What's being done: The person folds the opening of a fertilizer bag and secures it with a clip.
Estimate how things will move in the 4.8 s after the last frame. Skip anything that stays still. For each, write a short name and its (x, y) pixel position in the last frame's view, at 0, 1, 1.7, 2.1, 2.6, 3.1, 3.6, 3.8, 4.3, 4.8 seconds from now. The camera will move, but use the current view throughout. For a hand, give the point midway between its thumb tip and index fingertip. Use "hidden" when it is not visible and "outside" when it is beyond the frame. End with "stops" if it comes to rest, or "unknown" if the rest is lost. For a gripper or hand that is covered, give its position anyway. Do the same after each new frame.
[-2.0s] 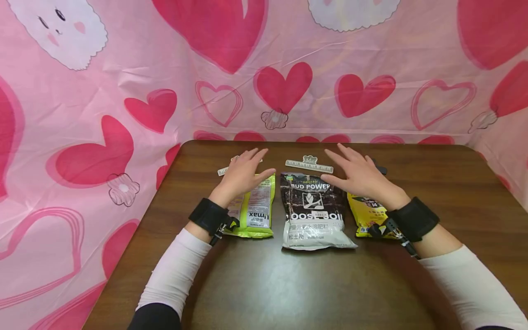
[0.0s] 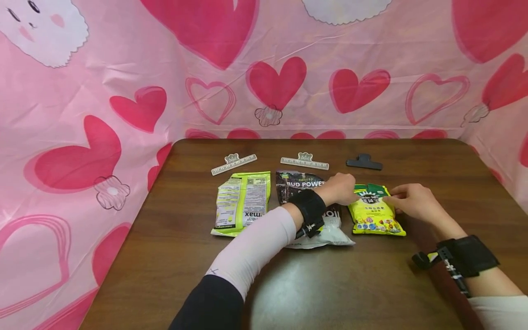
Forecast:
small yellow fertilizer bag: (374, 210) (373, 210) (375, 203) (375, 201) stops
left hand: (353, 198) (346, 197) (356, 187) (359, 182) (369, 176) (369, 180) (367, 184) stops
right hand: (386, 199) (384, 190) (392, 184) (395, 184) (402, 182) (401, 184) (401, 188) stops

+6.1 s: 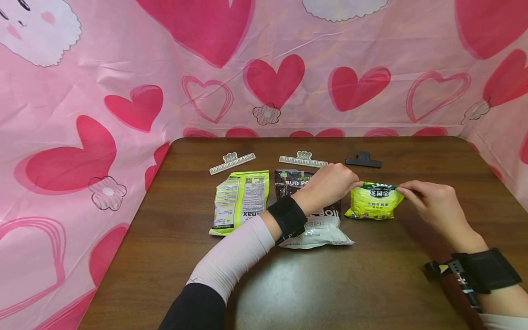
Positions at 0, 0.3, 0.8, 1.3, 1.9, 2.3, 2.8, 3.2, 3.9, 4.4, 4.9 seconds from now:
left hand: (358, 189) (357, 189) (362, 189) (376, 192) (378, 192) (377, 193) (373, 193) (372, 194) (371, 195) (365, 193) (363, 192)
right hand: (399, 192) (400, 194) (395, 192) (382, 190) (383, 193) (381, 192) (388, 194) (388, 194) (389, 196) (399, 199) (402, 198)

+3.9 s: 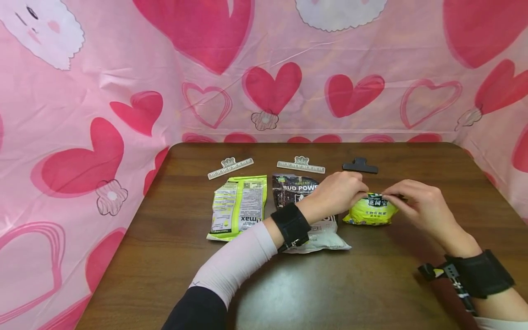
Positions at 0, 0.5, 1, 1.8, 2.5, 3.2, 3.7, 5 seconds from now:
left hand: (366, 199) (361, 197) (359, 196) (356, 196) (356, 198) stops
right hand: (384, 199) (393, 203) (397, 202) (396, 202) (378, 171) (362, 159) (358, 162) (363, 163)

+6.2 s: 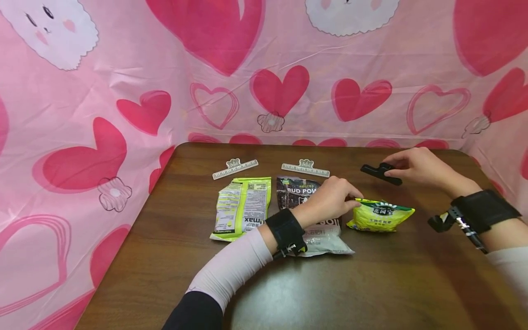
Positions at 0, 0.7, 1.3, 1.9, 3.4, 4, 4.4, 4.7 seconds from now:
black bag clip: (382, 173) (390, 179) (403, 192) (400, 198) (388, 205) stops
right hand: (385, 171) (392, 179) (407, 192) (403, 199) (389, 204) stops

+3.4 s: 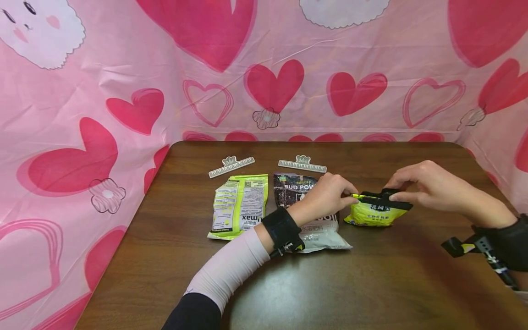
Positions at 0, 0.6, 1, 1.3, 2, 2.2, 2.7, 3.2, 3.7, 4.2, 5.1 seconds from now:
small yellow fertilizer bag: (377, 211) (376, 211) (376, 211) (375, 212) (374, 212) (374, 211) (384, 213) (398, 212) (397, 210) stops
black bag clip: (386, 200) (383, 200) (382, 200) (382, 200) (383, 199) (384, 200) (392, 198) (401, 192) (398, 188) (393, 187) (386, 189)
left hand: (358, 200) (358, 200) (358, 199) (358, 199) (358, 200) (360, 200) (367, 199) (378, 194) (373, 188) (370, 190) (363, 199)
right hand: (387, 199) (384, 200) (384, 200) (384, 199) (394, 206) (398, 209) (406, 205) (417, 196) (412, 192) (405, 191) (401, 194)

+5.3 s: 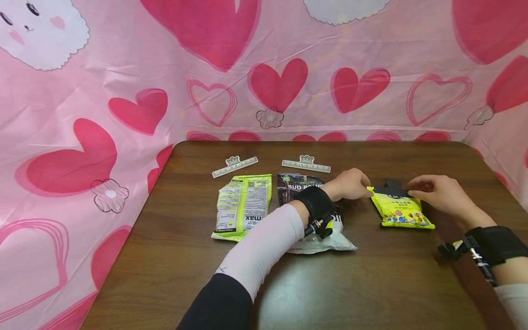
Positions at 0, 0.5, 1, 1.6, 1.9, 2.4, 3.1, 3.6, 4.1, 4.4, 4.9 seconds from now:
black and white Bud Power bag: (314, 213) (314, 213) (314, 213) (313, 213) (313, 213) (313, 213) (317, 195) (316, 189) (318, 193) stops
left hand: (371, 191) (322, 164) (282, 175) (280, 182) (284, 187) (284, 188) (285, 171) (285, 172) (287, 183) (290, 184) (294, 187)
right hand: (407, 190) (382, 181) (353, 189) (338, 200) (335, 200) (335, 198) (346, 184) (351, 185) (353, 192) (351, 190) (349, 192)

